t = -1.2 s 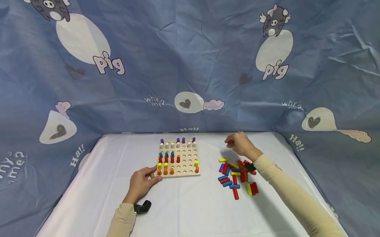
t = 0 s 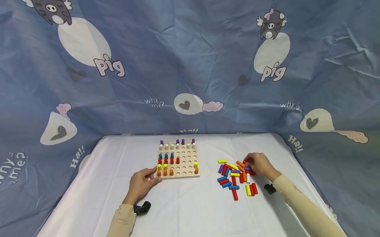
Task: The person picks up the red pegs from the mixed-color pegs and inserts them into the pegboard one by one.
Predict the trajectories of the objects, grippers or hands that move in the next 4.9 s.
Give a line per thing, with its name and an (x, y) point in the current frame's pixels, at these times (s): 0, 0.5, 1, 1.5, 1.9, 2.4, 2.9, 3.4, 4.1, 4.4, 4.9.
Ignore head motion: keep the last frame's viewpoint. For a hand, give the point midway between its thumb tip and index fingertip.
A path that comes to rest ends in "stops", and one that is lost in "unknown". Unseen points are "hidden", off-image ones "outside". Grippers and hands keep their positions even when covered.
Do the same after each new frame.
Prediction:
red wooden peg: (246, 163) (245, 162) (246, 154) (244, 149) (234, 148) (218, 149) (197, 151) (186, 159) (186, 161) stops
right hand: (241, 163) (240, 163) (241, 157) (239, 149) (231, 148) (214, 147) (193, 148) (183, 155) (182, 159) stops

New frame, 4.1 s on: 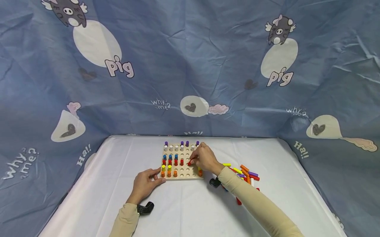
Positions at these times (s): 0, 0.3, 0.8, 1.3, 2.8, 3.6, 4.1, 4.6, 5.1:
right hand: (187, 160) (185, 161) (186, 162) (187, 161) (185, 160) (182, 161) (182, 162) (198, 158) (218, 158)

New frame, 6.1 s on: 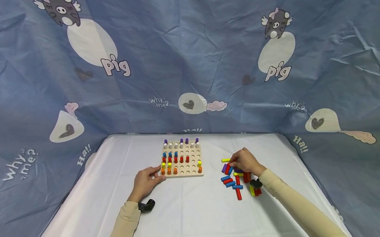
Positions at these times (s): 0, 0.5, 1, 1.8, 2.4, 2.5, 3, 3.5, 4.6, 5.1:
red wooden peg: (232, 165) (231, 163) (230, 158) (224, 153) (213, 153) (210, 152) (201, 151) (196, 154) (194, 159) (193, 159)
right hand: (226, 164) (224, 165) (226, 159) (222, 152) (211, 151) (208, 150) (198, 149) (194, 152) (190, 157) (190, 157)

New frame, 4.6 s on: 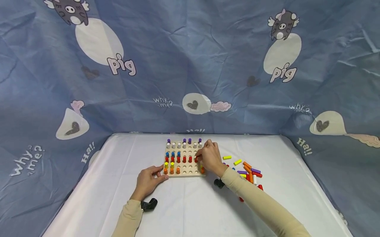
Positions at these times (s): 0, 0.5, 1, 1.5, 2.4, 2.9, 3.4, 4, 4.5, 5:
right hand: (193, 157) (193, 157) (191, 159) (191, 159) (220, 163) (222, 170) (223, 170) (223, 169) (222, 163) (220, 159)

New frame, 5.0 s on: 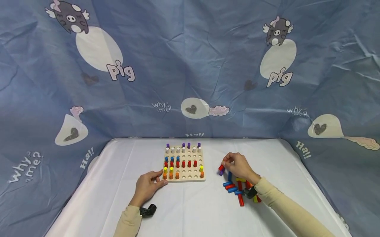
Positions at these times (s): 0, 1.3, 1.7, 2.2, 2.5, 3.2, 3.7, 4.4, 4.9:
red wooden peg: (222, 167) (207, 162) (203, 162) stops
right hand: (219, 163) (205, 159) (201, 159) (199, 159) (199, 159) (197, 160) stops

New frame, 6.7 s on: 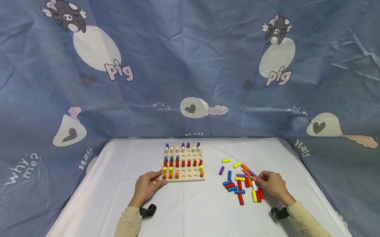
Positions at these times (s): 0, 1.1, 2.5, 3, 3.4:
red wooden peg: (255, 179) (257, 184) (259, 170) (237, 152) (220, 147)
right hand: (252, 181) (256, 179) (257, 168) (236, 150) (219, 144)

